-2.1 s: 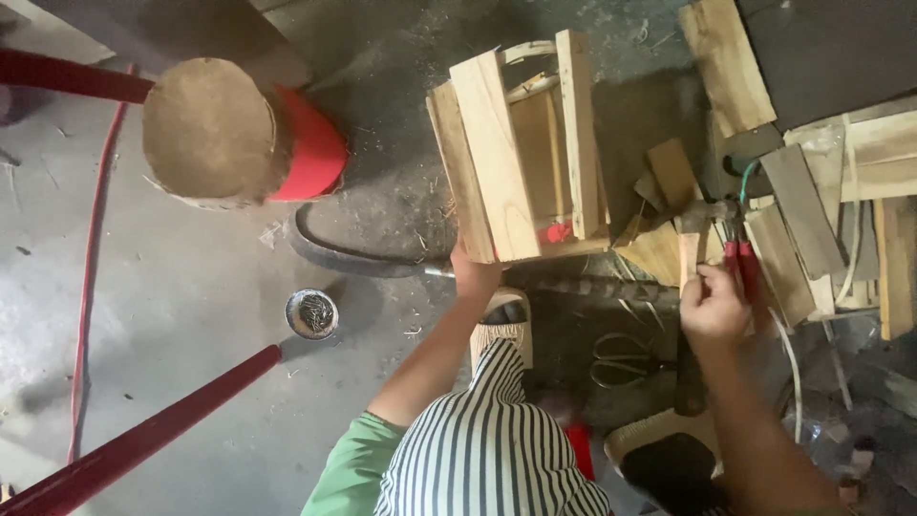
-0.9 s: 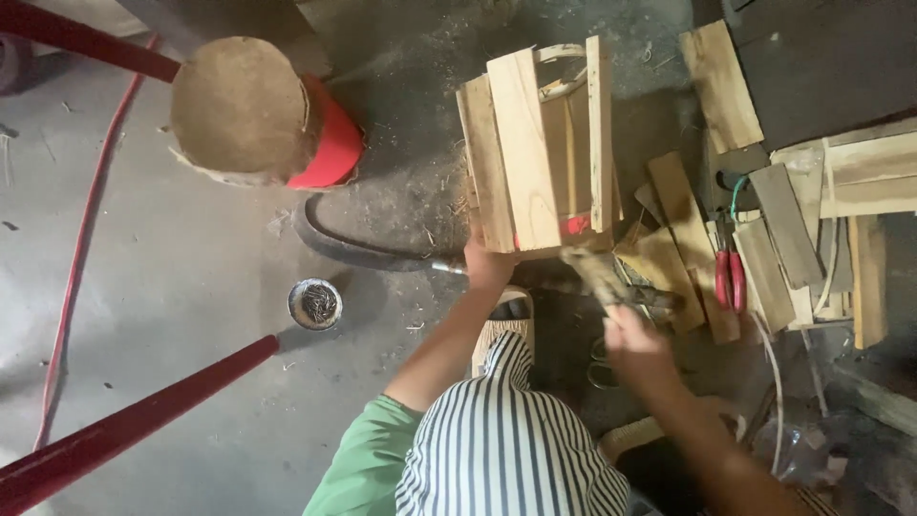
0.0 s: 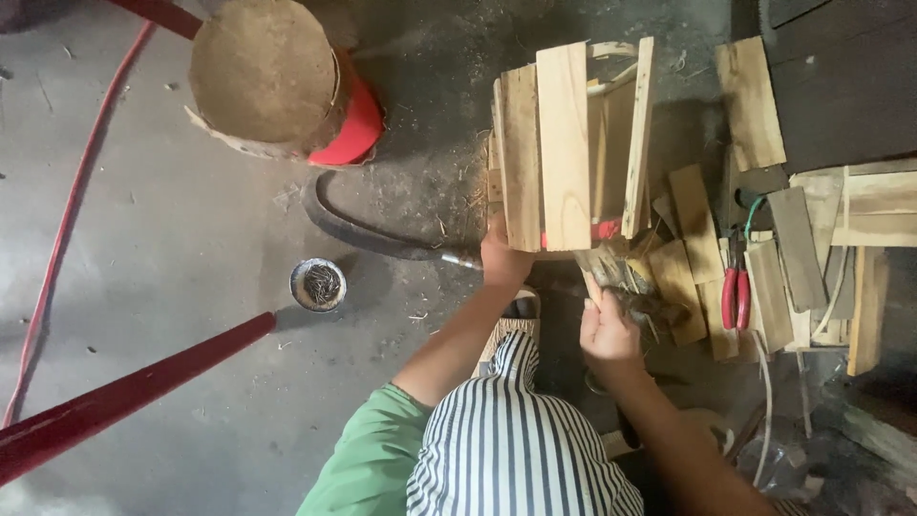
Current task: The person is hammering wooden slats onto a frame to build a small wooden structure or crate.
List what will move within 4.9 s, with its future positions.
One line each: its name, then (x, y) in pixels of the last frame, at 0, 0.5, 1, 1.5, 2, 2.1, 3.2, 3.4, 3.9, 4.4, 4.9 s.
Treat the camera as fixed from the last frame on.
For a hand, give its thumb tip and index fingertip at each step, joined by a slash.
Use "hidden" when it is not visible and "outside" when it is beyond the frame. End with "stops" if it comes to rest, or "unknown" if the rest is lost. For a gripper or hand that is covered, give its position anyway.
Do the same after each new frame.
wooden-handled claw hammer: (593, 282) (597, 282) (599, 290) (703, 280) (702, 258) stops
left hand: (543, 235)/(517, 223) (538, 251)/(520, 227) (541, 238)/(518, 225) (537, 243)/(514, 223) (532, 241)/(507, 216) (531, 248)/(510, 219) (525, 238)/(514, 220) (525, 242)/(515, 229) (527, 239)/(514, 224) (528, 234)/(516, 223) (539, 237)/(515, 221)
right hand: (585, 308)/(597, 298) (593, 308)/(601, 308) (591, 320)/(598, 319) (686, 308)/(698, 305) (687, 288)/(695, 274) (656, 281)/(660, 273) (552, 259)/(559, 268) (547, 260)/(557, 245) (596, 247)/(593, 245) (592, 234)/(588, 234) (582, 253)/(597, 261)

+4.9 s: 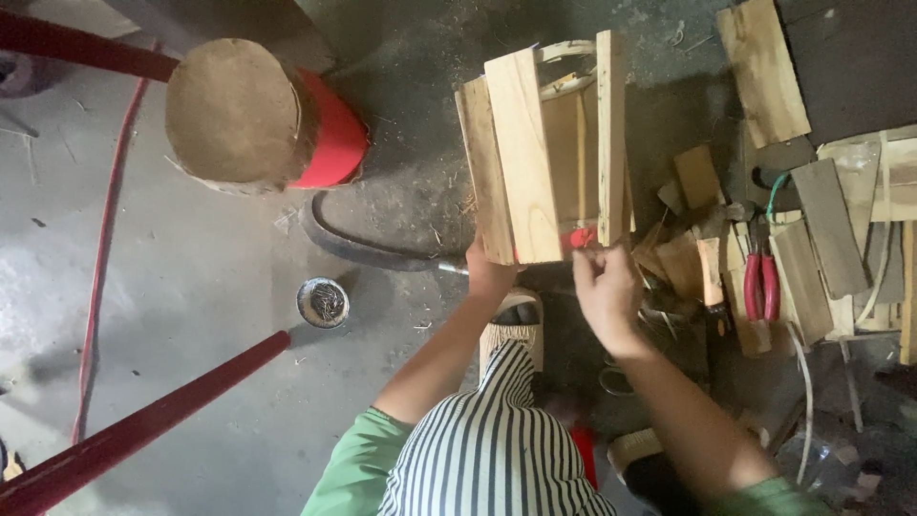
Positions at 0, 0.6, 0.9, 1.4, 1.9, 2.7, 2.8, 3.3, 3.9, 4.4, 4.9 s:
wooden-handled claw hammer: (709, 257) (709, 257) (709, 257) (709, 257) (713, 257) (587, 293) (585, 291) (588, 289) (588, 280) (592, 278) (675, 293)
left hand: (529, 246)/(504, 231) (519, 252)/(506, 235) (523, 249)/(499, 232) (509, 246)/(491, 237) (514, 249)/(491, 224) (524, 255)/(499, 234) (525, 256)/(493, 230) (527, 260)/(497, 231) (525, 256)/(498, 235) (526, 260)/(497, 236) (522, 252)/(489, 227)
right hand: (576, 259)/(594, 265) (560, 259)/(561, 281) (555, 254)/(562, 275) (587, 270)/(583, 258) (705, 287)/(716, 282) (587, 316)/(599, 315) (584, 313)/(595, 311) (581, 309)/(592, 300) (581, 300)/(587, 280) (586, 303)/(603, 309) (671, 323)/(675, 332)

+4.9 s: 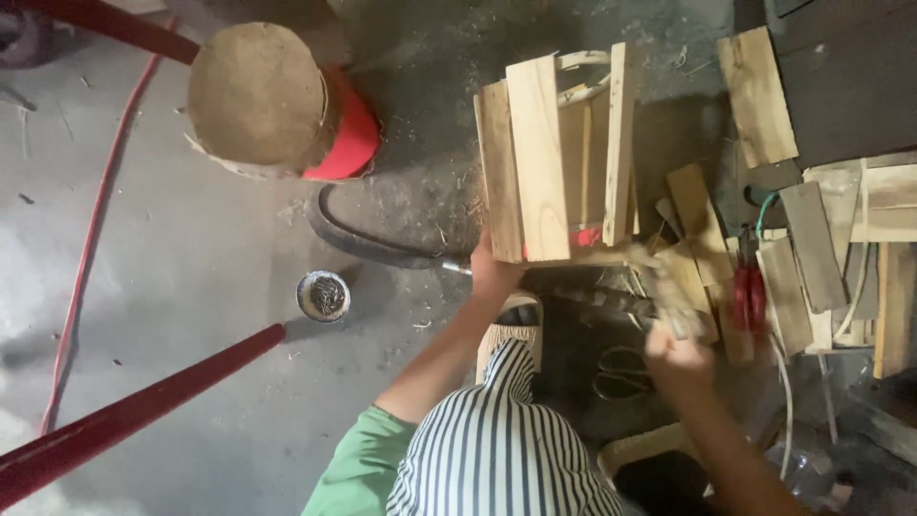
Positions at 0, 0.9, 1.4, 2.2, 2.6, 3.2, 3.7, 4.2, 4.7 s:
slatted wooden bucket frame: (556, 155) (557, 155) (585, 129) (633, 121) (600, 123) (594, 127) (582, 129) (571, 138) (572, 136)
wooden-handled claw hammer: (671, 298) (751, 259) (751, 259) (751, 259) (751, 259) (751, 259) (736, 265) (727, 268) (736, 266)
left hand: (531, 250)/(499, 224) (500, 239)/(497, 217) (517, 259)/(507, 200) (535, 232)/(529, 204) (544, 236)/(549, 243) (578, 255)/(546, 183) (582, 239)/(586, 202) (545, 233)/(541, 229) (536, 226)/(545, 231)
right hand: (666, 327)/(669, 336) (611, 142)/(671, 99) (613, 120)/(659, 113) (691, 133)/(688, 116) (627, 114)/(671, 86) (606, 125)/(683, 90) (666, 129)/(709, 91) (714, 292)/(722, 294) (740, 300)/(744, 300)

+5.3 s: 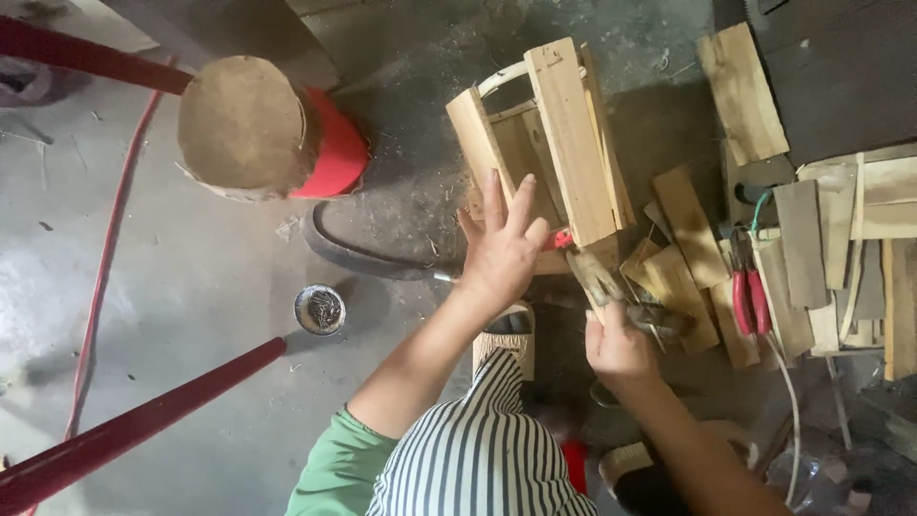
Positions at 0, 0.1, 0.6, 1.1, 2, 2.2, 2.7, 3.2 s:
right hand: (591, 317)/(607, 319) (588, 313)/(606, 310) (593, 323)/(608, 328) (589, 319)/(604, 334) (588, 321)/(604, 325) (584, 301)/(593, 301) (587, 304)/(595, 302) (588, 307)/(603, 291)

